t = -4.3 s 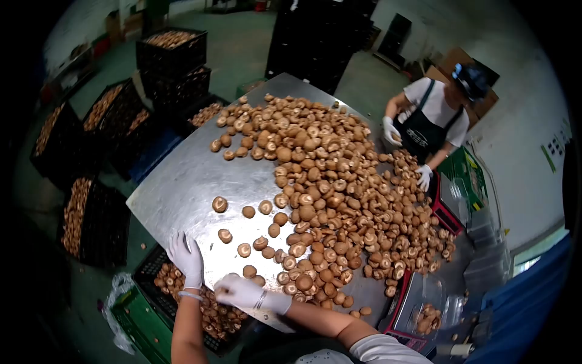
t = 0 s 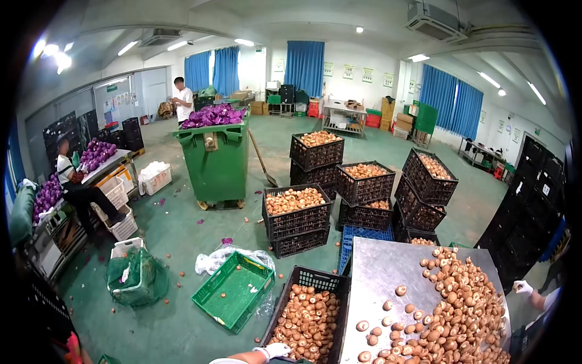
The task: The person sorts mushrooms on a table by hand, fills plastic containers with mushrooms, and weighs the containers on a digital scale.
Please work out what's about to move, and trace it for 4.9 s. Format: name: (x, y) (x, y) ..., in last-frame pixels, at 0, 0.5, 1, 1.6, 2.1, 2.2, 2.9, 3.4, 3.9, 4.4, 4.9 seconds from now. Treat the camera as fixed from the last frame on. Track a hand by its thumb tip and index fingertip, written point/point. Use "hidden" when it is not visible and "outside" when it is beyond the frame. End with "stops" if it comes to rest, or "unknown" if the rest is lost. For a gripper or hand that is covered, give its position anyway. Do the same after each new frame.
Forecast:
heap of brown mushrooms: (464, 323) (464, 323) (464, 323) (464, 323) (464, 323) (464, 323) (464, 323) (455, 327) outside outside outside

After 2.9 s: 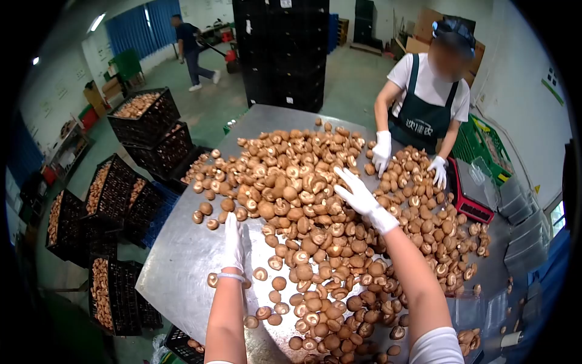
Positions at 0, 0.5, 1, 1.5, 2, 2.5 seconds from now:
heap of brown mushrooms: (305, 205) (314, 222) (359, 281) (383, 275) stops
left hand: (233, 215)/(232, 212) (277, 203)/(289, 203) (338, 244)/(341, 234) (274, 214)/(272, 205) (194, 187)/(189, 183) (249, 181)/(247, 173)
right hand: (335, 190)/(338, 170) (313, 199)/(317, 190) (369, 246)/(363, 235) (421, 267)/(427, 243) (412, 264)/(423, 246) (415, 268)/(424, 248)

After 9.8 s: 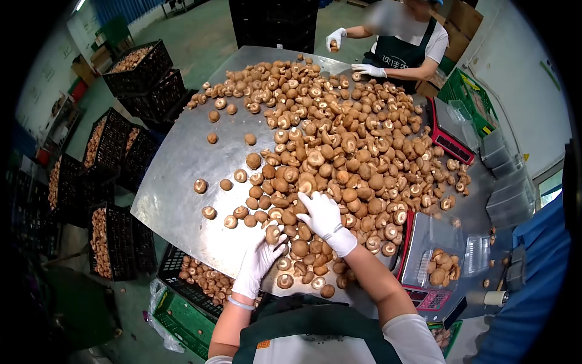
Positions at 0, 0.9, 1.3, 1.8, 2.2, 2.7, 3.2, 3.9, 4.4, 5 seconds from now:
clear plastic clamshell container: (441, 265) (441, 265) (441, 265) (441, 265) (445, 265) (446, 267) (480, 340) outside (466, 357) hidden
pair of brown mushrooms: (274, 235) (303, 259) (370, 289) (380, 298) (396, 299) (399, 290) (421, 316) (429, 323) (428, 304) (413, 293)
large brown mushroom: hidden (314, 252) (405, 285) (440, 271) (440, 271) hidden hidden hidden hidden hidden
left hand: (261, 230)/(276, 227) (312, 265)/(313, 246) (377, 301)/(387, 280) (396, 291)/(399, 279) (417, 288)/(415, 277) (418, 283)/(418, 280) (440, 314)/(443, 308) (448, 322)/(447, 320) (443, 296)/(444, 296) (426, 285)/(427, 279)
right hand: (300, 216)/(302, 191) (331, 261)/(320, 244) (402, 293)/(417, 271) (484, 276)/(484, 269) (472, 241)/(470, 231) (450, 284)/(444, 286) (475, 353)/(474, 352) outside (472, 282)/(473, 278) (495, 274)/(492, 275)

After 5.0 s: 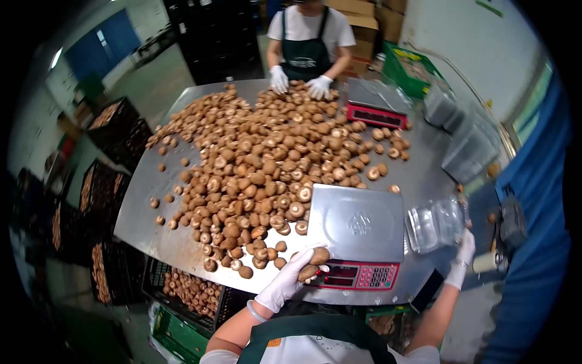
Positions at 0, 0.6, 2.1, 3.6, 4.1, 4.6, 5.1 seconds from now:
clear plastic clamshell container: (436, 224) (362, 226) (336, 226) stops
pair of brown mushrooms: (314, 264) (346, 234) (339, 234) stops
handful of brown mushrooms: hidden hidden hidden hidden (202, 179) (214, 162) (174, 196)
left hand: (310, 249)/(324, 246) (352, 246)/(351, 226) (164, 250)/(165, 247) (158, 226)/(170, 222) (167, 223)/(176, 218) (164, 221)/(173, 215) (149, 221)/(161, 216)
right hand: (462, 232)/(458, 235) (358, 268)/(364, 265) (223, 260)/(224, 253) (166, 219)/(159, 211) (207, 184)/(207, 175) (220, 169)/(217, 154) (176, 192)/(180, 186)

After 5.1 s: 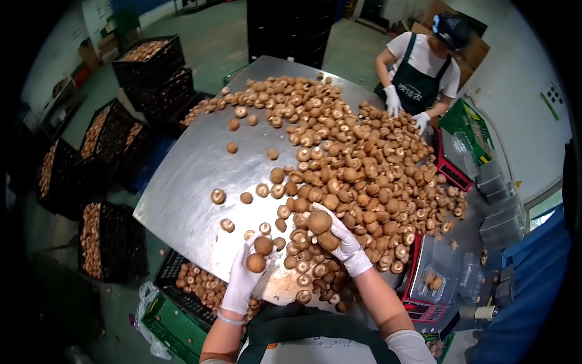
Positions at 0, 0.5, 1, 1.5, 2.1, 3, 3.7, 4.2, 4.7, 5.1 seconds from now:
pair of round brown mushrooms: (260, 254) (289, 254) (422, 270) (442, 278) stops
handful of brown mushrooms: (323, 229) (298, 263) (422, 272) (442, 279) stops
pair of large brown mushrooms: hidden hidden hidden hidden (317, 225) (326, 244) (283, 270) (279, 268) (280, 263) (282, 261)
left hand: (242, 243)/(259, 235) (286, 259)/(282, 244) (290, 266)/(286, 248) (266, 264)/(263, 251) (297, 227)/(296, 216) (258, 271)/(271, 268) (264, 255)/(288, 252) (271, 255)/(284, 253) (272, 249)/(285, 245) (264, 242)/(287, 242)
right hand: (330, 226)/(313, 207) (307, 256)/(290, 244) (419, 273)/(426, 259) (444, 274)/(456, 267) (321, 243)/(320, 224) (348, 237)/(322, 232) (325, 241)/(328, 227) (332, 231)/(328, 227) (294, 210)/(296, 194) (296, 242)/(288, 228)

